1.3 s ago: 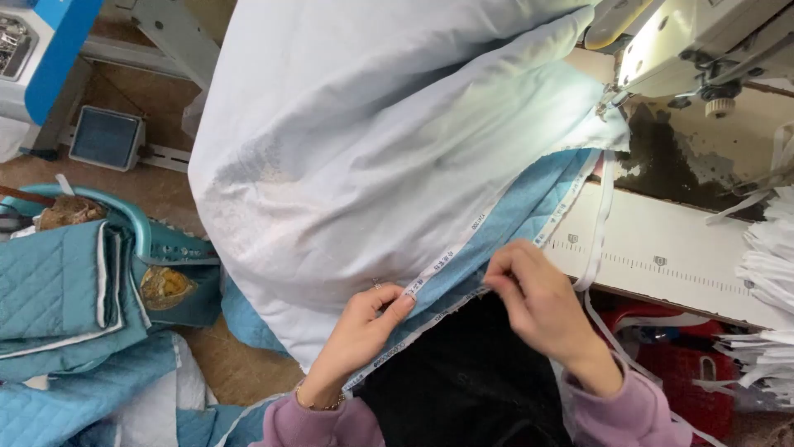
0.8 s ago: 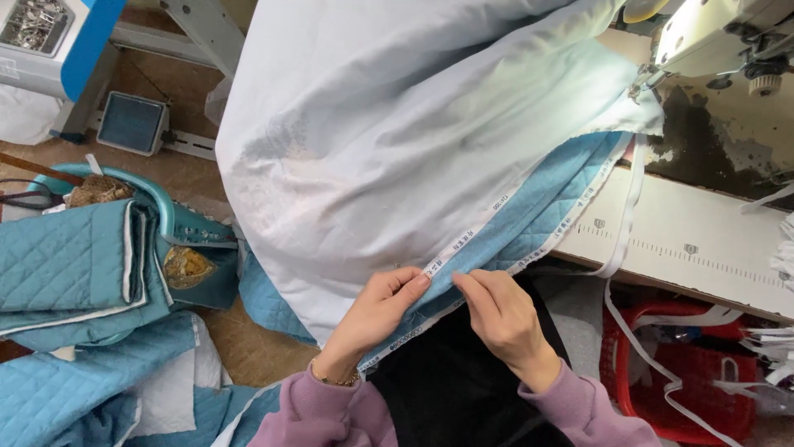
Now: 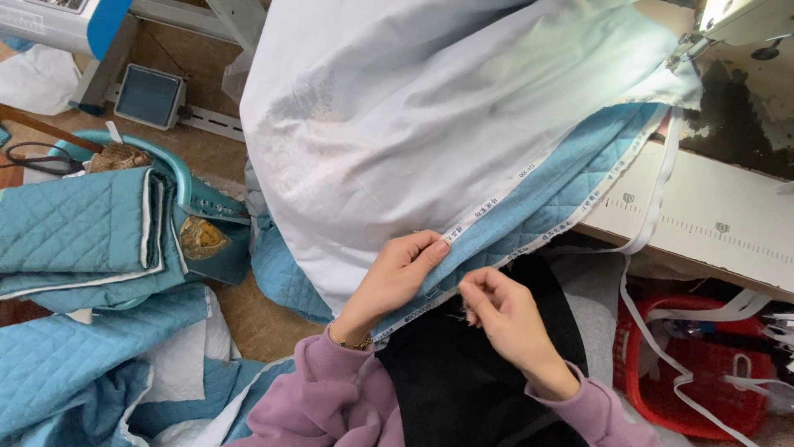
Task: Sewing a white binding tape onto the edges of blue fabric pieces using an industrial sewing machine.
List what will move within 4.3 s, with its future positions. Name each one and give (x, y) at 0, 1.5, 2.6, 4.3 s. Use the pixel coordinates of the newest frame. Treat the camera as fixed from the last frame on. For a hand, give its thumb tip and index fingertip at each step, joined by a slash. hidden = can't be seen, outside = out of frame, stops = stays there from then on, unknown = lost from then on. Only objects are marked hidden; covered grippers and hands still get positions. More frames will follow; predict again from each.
pale blue quilted fabric cover: (428, 137) (425, 136) (423, 143) (410, 200)
left hand: (445, 244)/(441, 265) (446, 253)/(451, 249) (231, 65)/(231, 56) (186, 223)/(180, 221)
right hand: (462, 285)/(461, 295) (553, 244)/(558, 256) (677, 390)/(678, 392) (561, 345)/(582, 307)

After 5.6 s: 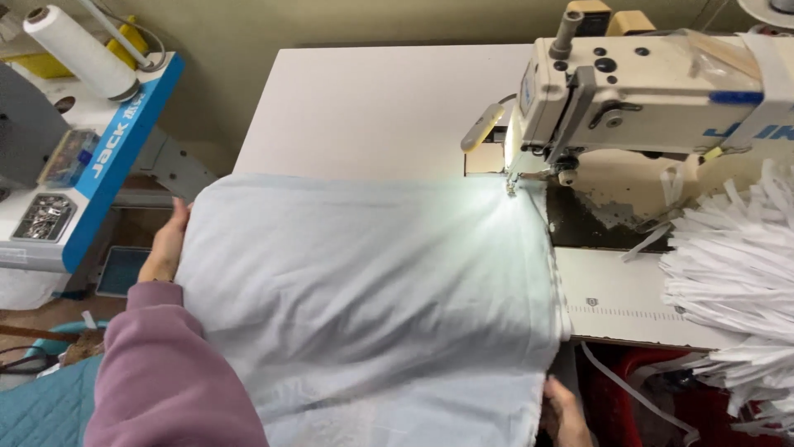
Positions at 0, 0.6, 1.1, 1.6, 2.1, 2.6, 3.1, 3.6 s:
pale blue quilted fabric cover: (372, 310) (369, 309) (375, 302) (365, 306) (362, 300) (359, 296) (376, 294) (370, 301)
long white binding tape: (562, 313) (562, 313) (562, 313) (562, 292) (554, 303) (538, 308) (541, 328) (543, 328)
left hand: (179, 196)/(207, 203) (180, 216)/(175, 222) (298, 157)/(281, 137) (502, 369)/(525, 351) (548, 356)/(542, 388) (522, 421)/(531, 439) outside (420, 414)/(437, 376)
right hand: (554, 379)/(529, 378) (507, 407)/(504, 408) (524, 421)/(513, 415) (549, 364)/(575, 329) outside (522, 370)/(518, 371) (523, 413)/(518, 407) (505, 401)/(512, 402)

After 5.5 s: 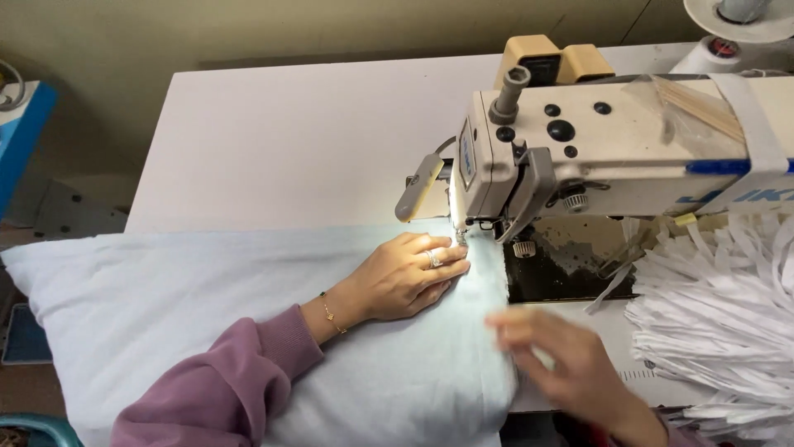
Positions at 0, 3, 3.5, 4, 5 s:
pale blue quilted fabric cover: (323, 360) (320, 340) (322, 345) (322, 392) outside
left hand: (448, 282)/(470, 265) (336, 270)/(345, 239) (102, 259)/(99, 268) (104, 235)/(113, 238) outside

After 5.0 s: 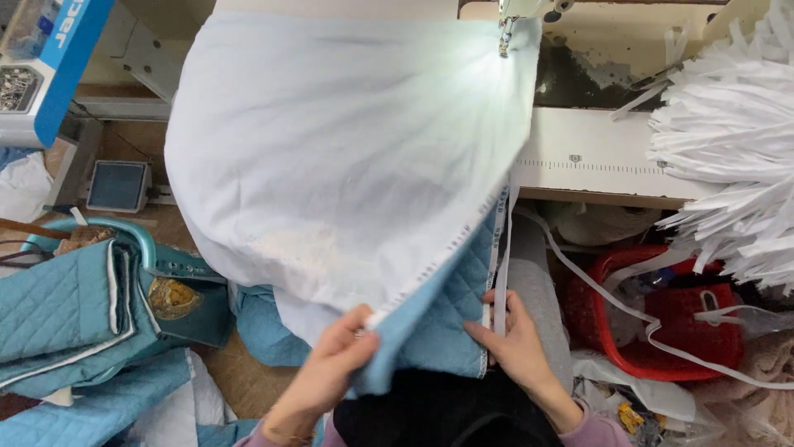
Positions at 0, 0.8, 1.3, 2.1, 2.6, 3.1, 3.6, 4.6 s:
pale blue quilted fabric cover: (354, 186) (342, 182) (343, 191) (343, 191) (339, 195) (343, 193) (347, 198) (381, 203)
long white binding tape: (502, 273) (513, 262) (517, 179) (510, 210) (496, 244) (507, 242) (506, 224) (546, 319)
left hand: (377, 338)/(383, 332) (478, 311)/(474, 313) (550, 416)/(541, 412) (491, 295)/(501, 286) (487, 386)/(500, 397) unknown
right hand: (466, 324)/(483, 306) (499, 310)/(527, 286) (506, 253)/(511, 257) (515, 328)/(498, 330) (479, 304)/(457, 294) (489, 352)/(486, 353) (498, 355)/(488, 345) (511, 369)/(507, 364)

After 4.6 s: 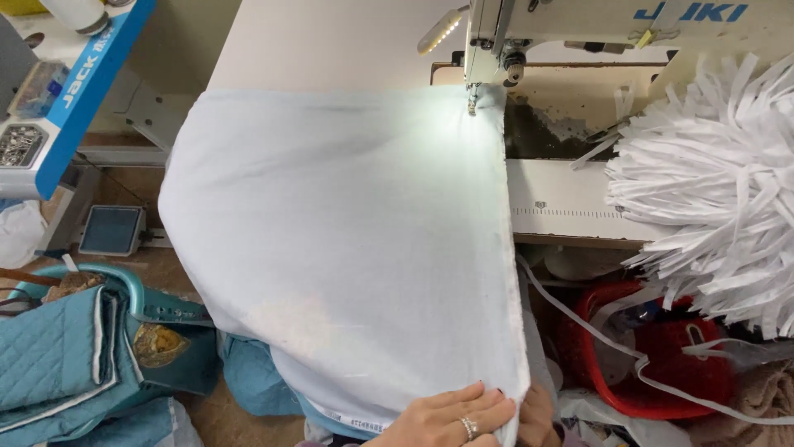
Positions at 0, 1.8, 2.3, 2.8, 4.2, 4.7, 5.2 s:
pale blue quilted fabric cover: (354, 255) (358, 188) (391, 167) (400, 119) (339, 139) (335, 155) (343, 186)
long white binding tape: (521, 360) hidden hidden hidden (445, 327) stops
left hand: (496, 443)/(488, 442) (464, 77)/(466, 73) (481, 31)/(464, 27) outside outside (207, 109)/(188, 112) (204, 119)/(196, 111)

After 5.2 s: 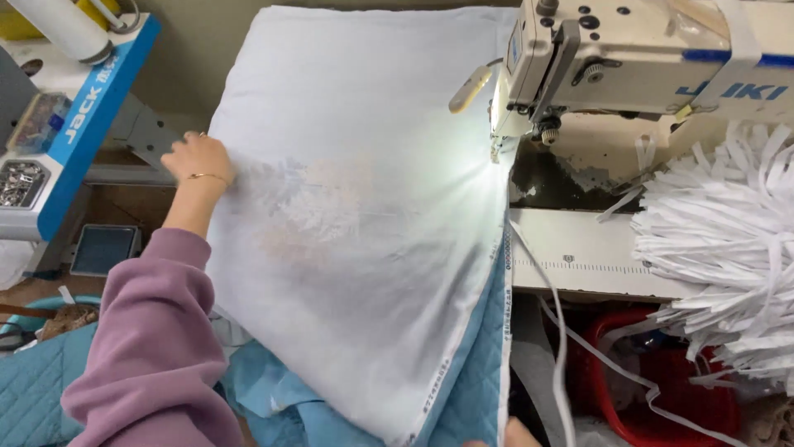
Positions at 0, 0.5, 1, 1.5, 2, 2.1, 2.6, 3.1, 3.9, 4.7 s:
pale blue quilted fabric cover: (360, 223) (348, 221) (335, 187) (338, 218) stops
short white tape strip: (622, 201) (622, 201) (663, 156) (604, 210) (545, 219) (529, 231) (467, 256) (455, 235) (475, 251) (413, 256)
left hand: (218, 155)/(208, 147) (436, 191)/(427, 158) (434, 187)/(417, 149) (454, 290)/(443, 242) (459, 279)/(471, 247) (433, 288)/(446, 271) (350, 315)/(364, 337) (454, 272)/(458, 265) (468, 248)/(478, 231) (464, 199)/(448, 201)
right hand: (468, 434)/(471, 406) (606, 275)/(607, 265) (730, 134)/(727, 128) (706, 176)/(680, 171) (642, 203)/(642, 162) (631, 210)/(642, 170) (597, 194)/(607, 187) (497, 239)/(505, 228) (482, 260)/(488, 242) (477, 210)/(476, 215)

